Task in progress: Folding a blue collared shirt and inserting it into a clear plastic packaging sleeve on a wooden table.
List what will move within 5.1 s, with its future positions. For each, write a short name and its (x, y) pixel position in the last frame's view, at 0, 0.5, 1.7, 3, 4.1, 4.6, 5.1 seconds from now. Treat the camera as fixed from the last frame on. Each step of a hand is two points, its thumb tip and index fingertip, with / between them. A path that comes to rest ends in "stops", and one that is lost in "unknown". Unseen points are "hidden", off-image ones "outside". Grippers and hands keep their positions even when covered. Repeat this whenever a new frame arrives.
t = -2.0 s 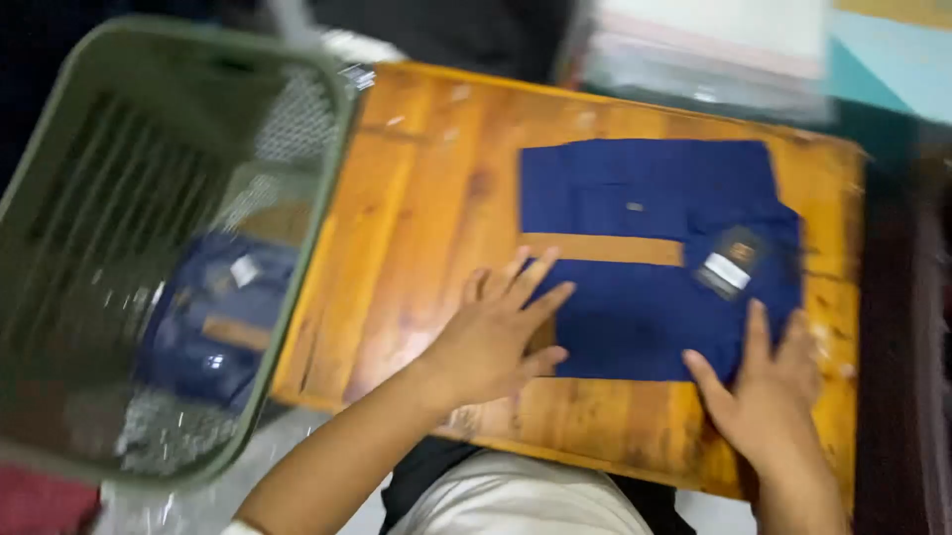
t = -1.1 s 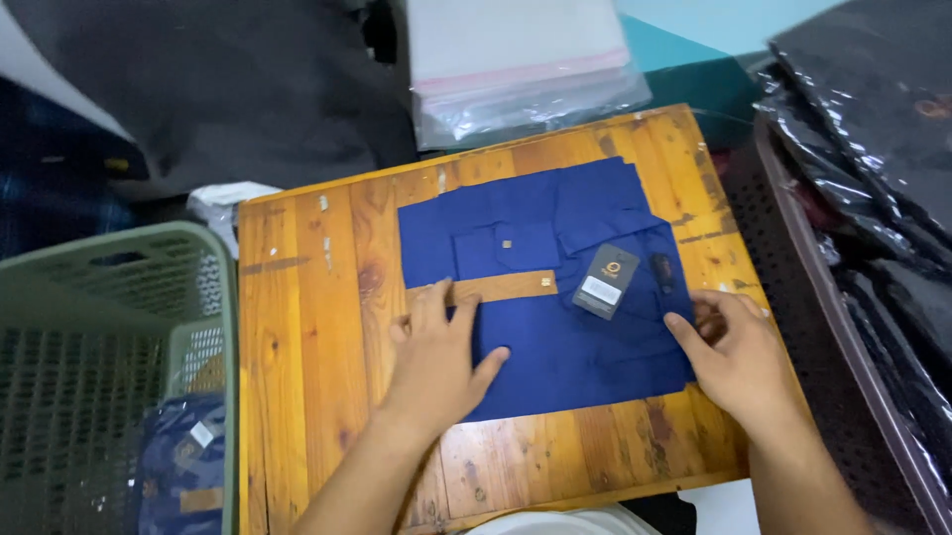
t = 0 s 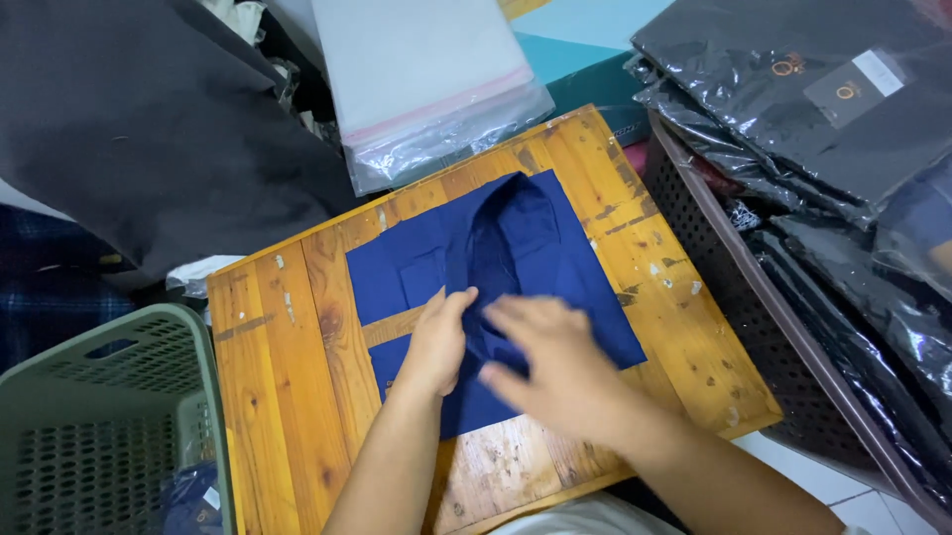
blue collared shirt: (488, 294) (487, 310) (489, 300) (496, 363) (498, 306) (438, 336) (435, 353)
left hand: (461, 288)/(454, 286) (396, 311)/(420, 300) (475, 332)/(449, 289) (456, 448)/(412, 408) (405, 282)/(437, 284) (305, 373)/(320, 361) (228, 409)/(228, 417)
right hand: (489, 373)/(485, 314) (587, 256)/(588, 251) (571, 250)/(567, 254) (568, 278)/(594, 247) (434, 354)/(416, 280) (474, 322)/(462, 302) (530, 344)/(532, 284)

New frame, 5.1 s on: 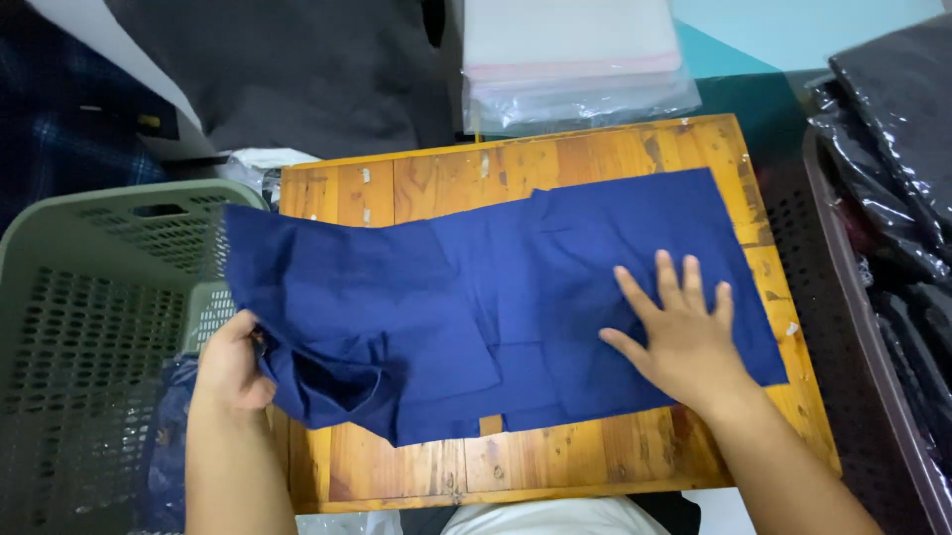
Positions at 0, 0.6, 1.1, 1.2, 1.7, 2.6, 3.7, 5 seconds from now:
blue collared shirt: (506, 312) (518, 315) (522, 320) (524, 316) (523, 313) (519, 313) (515, 312) (488, 306)
left hand: (278, 306)/(277, 314) (386, 404)/(352, 332) (308, 426)/(289, 357) (371, 435)/(369, 362) (390, 407)/(404, 373) (415, 397)/(430, 358) (415, 321)/(424, 314) (338, 388)/(318, 375)
right hand: (606, 332)/(621, 274) (686, 314)/(730, 268) (622, 352)/(668, 270) (580, 396)/(586, 302) (566, 369)/(570, 305) (659, 305)/(662, 290) (529, 355)/(513, 301) (416, 336)/(383, 303)

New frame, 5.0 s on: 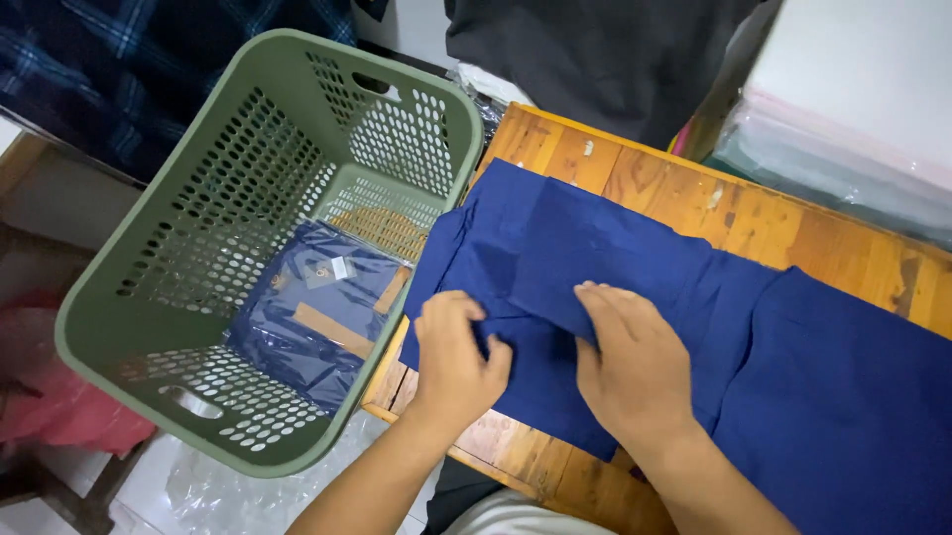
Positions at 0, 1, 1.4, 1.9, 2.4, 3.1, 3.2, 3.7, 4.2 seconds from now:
blue collared shirt: (692, 349) (681, 338) (679, 338) (666, 345) (666, 343) (656, 353) (663, 358) (674, 363) (676, 367)
left hand: (490, 342)/(480, 320) (441, 215)/(443, 171) (463, 237)/(468, 208) (456, 255)/(483, 221) (457, 254)/(480, 226) (532, 280)/(527, 276) (520, 290)/(511, 289) (531, 419)/(526, 403) (574, 362)/(586, 321)
right hand: (590, 335)/(579, 289) (553, 417)/(523, 367) (546, 431)/(515, 393) (610, 212)/(618, 207) (607, 239)/(618, 235) (649, 221)/(654, 229) (663, 232)/(666, 240) (625, 263)/(636, 244) (591, 424)/(568, 394)

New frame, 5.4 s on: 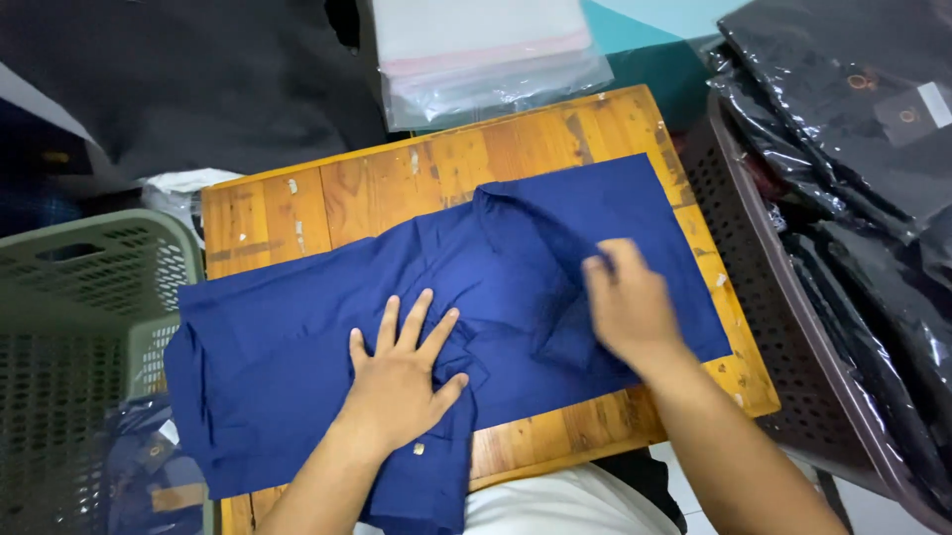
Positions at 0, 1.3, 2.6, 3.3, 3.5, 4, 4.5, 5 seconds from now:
blue collared shirt: (461, 320) (446, 316) (533, 286) (533, 300) (509, 310) (486, 319) (490, 317) (457, 326)
left hand: (467, 375)/(454, 312) (576, 239)/(590, 248) (699, 231)/(719, 215) (491, 341)/(449, 288) (462, 357)/(431, 298) (419, 376)/(390, 310) (415, 363)/(417, 353) (381, 367)/(377, 365)
right hand: (594, 263)/(598, 250) (605, 278)/(603, 219) (760, 290)/(819, 235) (648, 290)/(642, 275) (569, 325)/(574, 264) (707, 253)/(697, 213) (691, 257)/(732, 228) (503, 371)/(489, 325)

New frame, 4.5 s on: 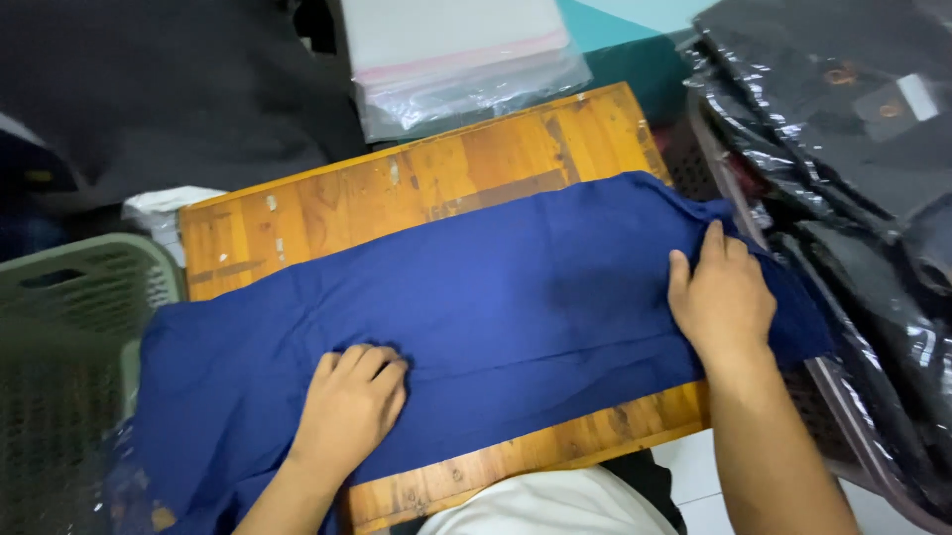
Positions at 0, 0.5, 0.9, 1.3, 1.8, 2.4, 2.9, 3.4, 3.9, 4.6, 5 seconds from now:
blue collared shirt: (476, 327) (443, 339) (423, 351) (436, 357) (452, 345) (453, 339) (441, 343) (443, 342) (455, 328) (458, 331) (450, 337)
left hand: (402, 378)/(403, 368) (367, 385)/(363, 382) (345, 412)/(353, 388) (353, 447)/(351, 405) (203, 317)/(201, 289) (197, 307)/(188, 299) (348, 384)/(307, 304) (310, 395)/(256, 320) (475, 420)/(478, 364) (501, 390)/(508, 339) (527, 405)/(523, 394)
right hand: (676, 257)/(717, 226) (491, 381)/(475, 336) (500, 361)/(480, 353) (504, 435)/(493, 393) (411, 263)/(417, 247) (427, 238)/(454, 231) (445, 252)/(468, 240) (451, 240)/(465, 215) (597, 394)/(568, 327) (701, 308)/(653, 282) (682, 360)/(664, 351)

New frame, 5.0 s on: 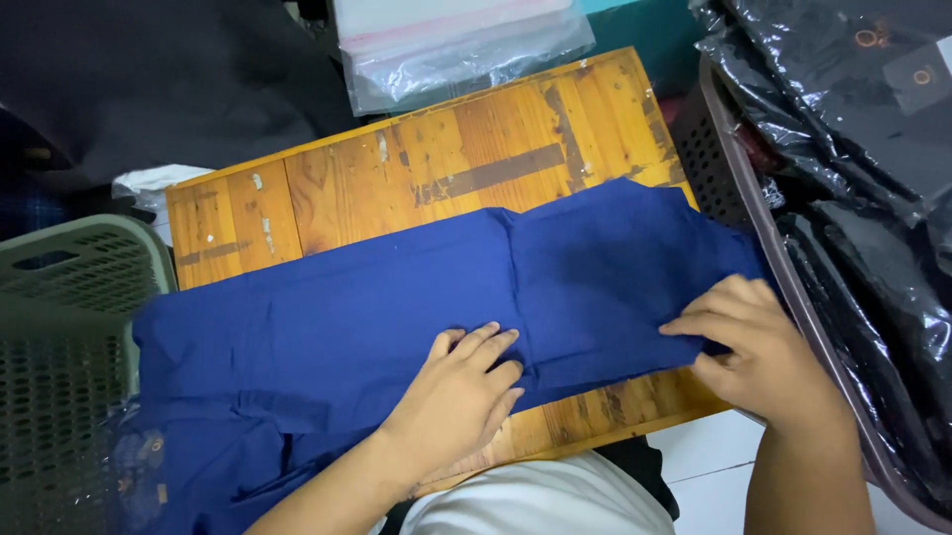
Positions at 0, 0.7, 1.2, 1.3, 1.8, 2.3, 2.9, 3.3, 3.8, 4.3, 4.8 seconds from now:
blue collared shirt: (439, 320) (467, 320) (463, 315) (463, 316) (453, 308) (446, 311) (438, 312) (437, 311) (432, 316) (439, 323) (433, 325)
left hand: (517, 390)/(513, 379) (495, 220)/(494, 205) (487, 194)/(479, 201) (487, 194)/(477, 201) (581, 280)/(566, 221) (586, 288)/(569, 217) (584, 284)/(568, 215) (584, 287)/(570, 217) (537, 269)/(526, 215) (505, 321)/(469, 246) (504, 319)/(469, 245)
right hand: (680, 346)/(662, 336) (625, 189)/(632, 171) (629, 148)/(639, 139) (627, 146)/(642, 136) (577, 242)/(583, 197) (640, 173)/(688, 131) (673, 157)/(686, 127) (668, 181)/(677, 142) (589, 228)/(612, 182) (503, 193)/(509, 178) (555, 141)/(559, 141)

